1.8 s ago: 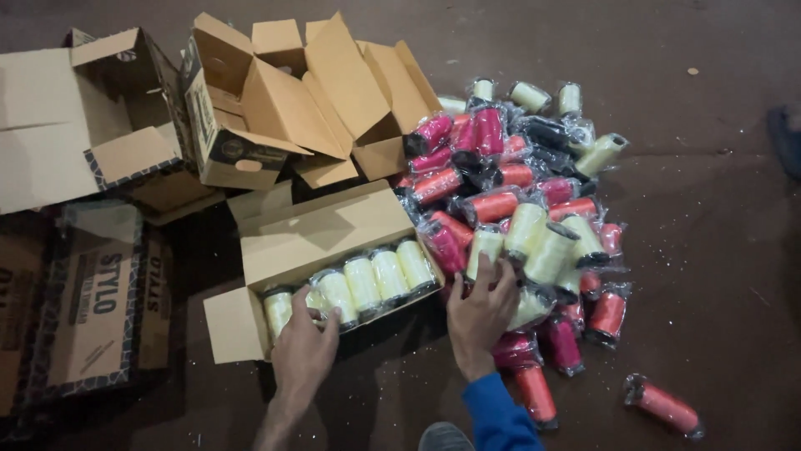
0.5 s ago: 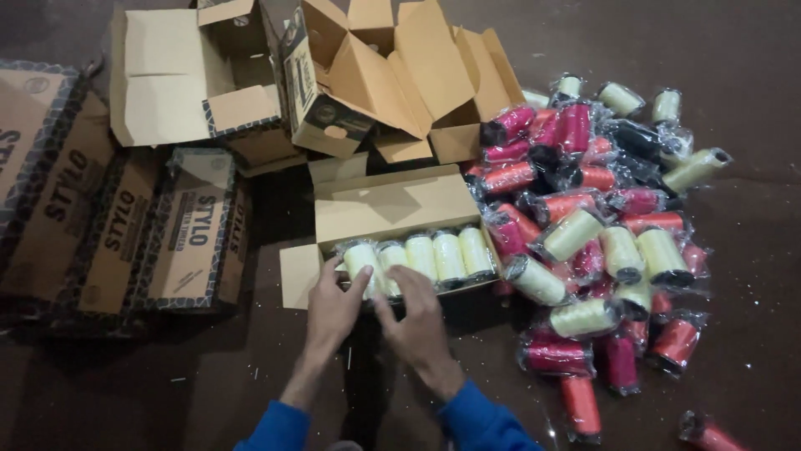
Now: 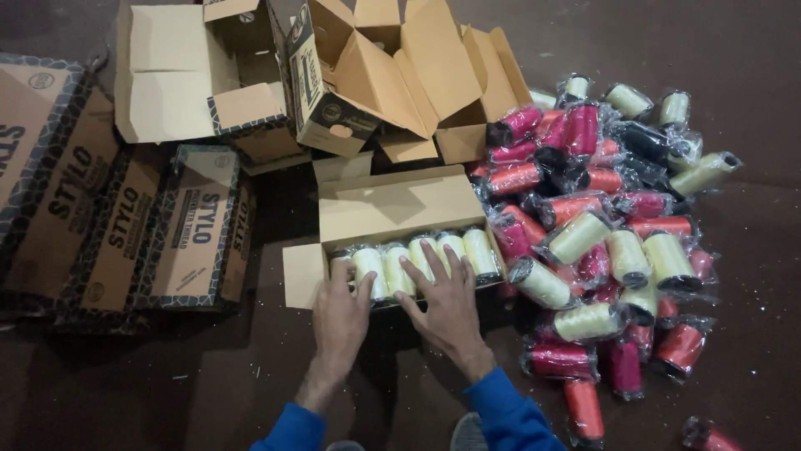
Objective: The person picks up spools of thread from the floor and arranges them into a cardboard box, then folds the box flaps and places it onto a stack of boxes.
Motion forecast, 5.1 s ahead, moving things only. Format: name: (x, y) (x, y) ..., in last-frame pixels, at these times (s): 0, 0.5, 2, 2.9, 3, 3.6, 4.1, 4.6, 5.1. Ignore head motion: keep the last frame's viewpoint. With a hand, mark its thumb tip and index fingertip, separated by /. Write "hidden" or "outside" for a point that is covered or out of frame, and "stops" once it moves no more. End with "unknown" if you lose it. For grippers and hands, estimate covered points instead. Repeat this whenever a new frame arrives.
pale yellow thread spool: (542, 283) (542, 283) (534, 279) (387, 267) (375, 265) (367, 268) (346, 267) (341, 272) (340, 270)
left hand: (374, 272)/(358, 268) (406, 312)/(365, 270) (398, 309)/(370, 269) (381, 296)/(359, 267) (390, 297)/(359, 267) (384, 291)/(358, 254) (360, 288)/(351, 256) (371, 296)/(347, 265) (380, 288)/(362, 255)
right hand: (395, 294)/(401, 262) (402, 280)/(405, 255) (518, 294)/(541, 257) (382, 255)/(402, 239) (384, 254)/(393, 243) (400, 278)/(377, 254) (380, 299)/(370, 275) (379, 297)/(368, 274) (382, 283)/(380, 247)

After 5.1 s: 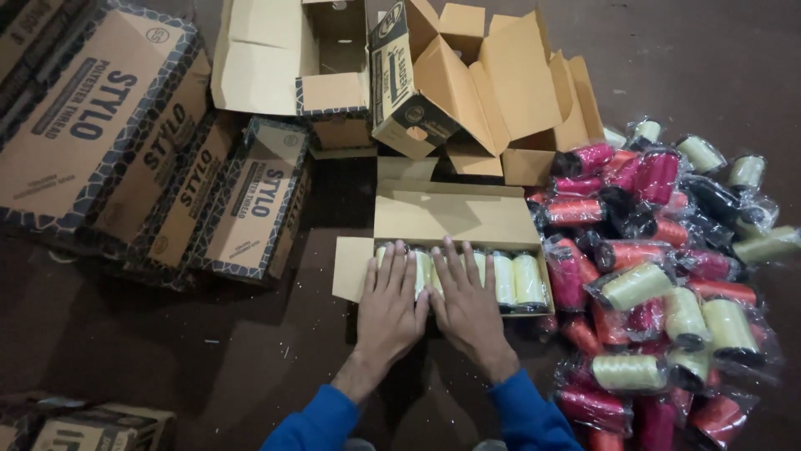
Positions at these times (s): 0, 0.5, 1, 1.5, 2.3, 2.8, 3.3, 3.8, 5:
STYLO cardboard thread box: (458, 263) (458, 258) (457, 257) (459, 258) (400, 264) (439, 265) (446, 262) (442, 265) (441, 266)
pale yellow thread spool: (388, 266) (387, 264) (373, 272) stops
left hand: (426, 292)/(413, 255) (431, 295)/(419, 251) (446, 301)/(441, 257) (429, 305)/(452, 276) (379, 316)/(397, 290) (408, 314)/(440, 294) (435, 309)/(450, 278) (434, 311)/(451, 287) (440, 317)/(447, 289)
right hand: (428, 288)/(432, 251) (431, 286)/(440, 250) (450, 291)/(472, 251) (453, 291)/(472, 253) (392, 301)/(407, 259) (449, 308)/(452, 266) (457, 300)/(456, 264) (450, 302)/(453, 265) (532, 261)/(552, 251)

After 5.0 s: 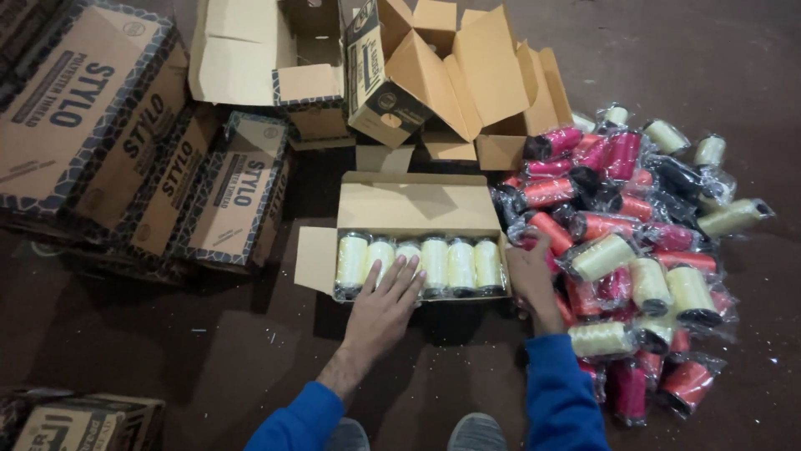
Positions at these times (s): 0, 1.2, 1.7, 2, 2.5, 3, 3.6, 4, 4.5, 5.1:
left hand: (420, 299)/(425, 272) (422, 294)/(425, 263) (419, 303)/(419, 268) (348, 299)/(304, 270) (368, 296)/(330, 260) (375, 273)/(374, 263) (372, 246)/(347, 216) (366, 234)/(349, 212) (365, 286)/(342, 227) (369, 294)/(354, 268)
right hand: (506, 242)/(527, 232) (469, 249)/(480, 228) (476, 249)/(480, 233) (474, 250)/(476, 232) (476, 250)/(479, 230) (479, 241)/(494, 217) (485, 233)/(504, 212) (497, 229)/(515, 217) (510, 238)/(497, 229) (498, 259)/(492, 249)

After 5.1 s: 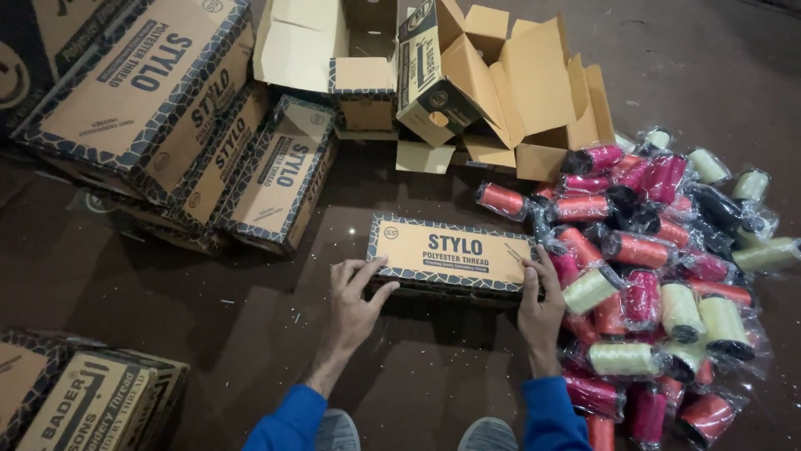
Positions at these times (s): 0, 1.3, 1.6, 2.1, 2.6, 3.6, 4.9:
STYLO cardboard thread box: (451, 258) (451, 262) (451, 261) (452, 261) (453, 257) (392, 267) outside
left hand: (395, 288)/(383, 261) (431, 287)/(445, 269) (431, 285)/(445, 271) (435, 282)/(451, 265) (442, 291)/(450, 261) (381, 323)/(398, 252) outside
right hand: (528, 269)/(523, 258) (466, 299)/(465, 272) (464, 294)/(465, 274) (480, 306)/(476, 265) (476, 307)/(476, 263) (445, 303)/(410, 242) outside

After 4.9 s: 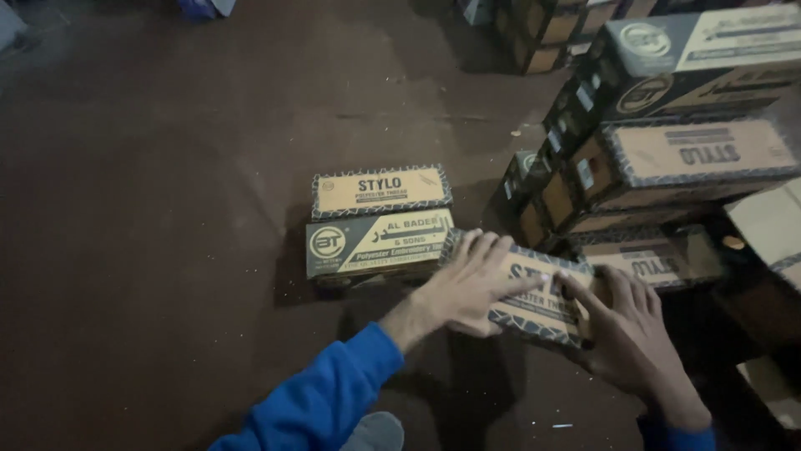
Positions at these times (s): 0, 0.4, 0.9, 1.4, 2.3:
STYLO cardboard thread box: (523, 291) (343, 179) (303, 98) (309, 97) (327, 122)
Al Bader & Sons thread box: (379, 244) (379, 244) (379, 244) (379, 244) (314, 186)
left hand: (499, 334)/(547, 277) (327, 216)/(351, 161) (292, 122)/(303, 84) (296, 121)/(308, 85) (279, 198)/(255, 186)
right hand: (560, 351)/(562, 274) (372, 220)/(365, 159) (330, 124)/(320, 83) (332, 124)/(325, 83) (363, 174)/(391, 159)

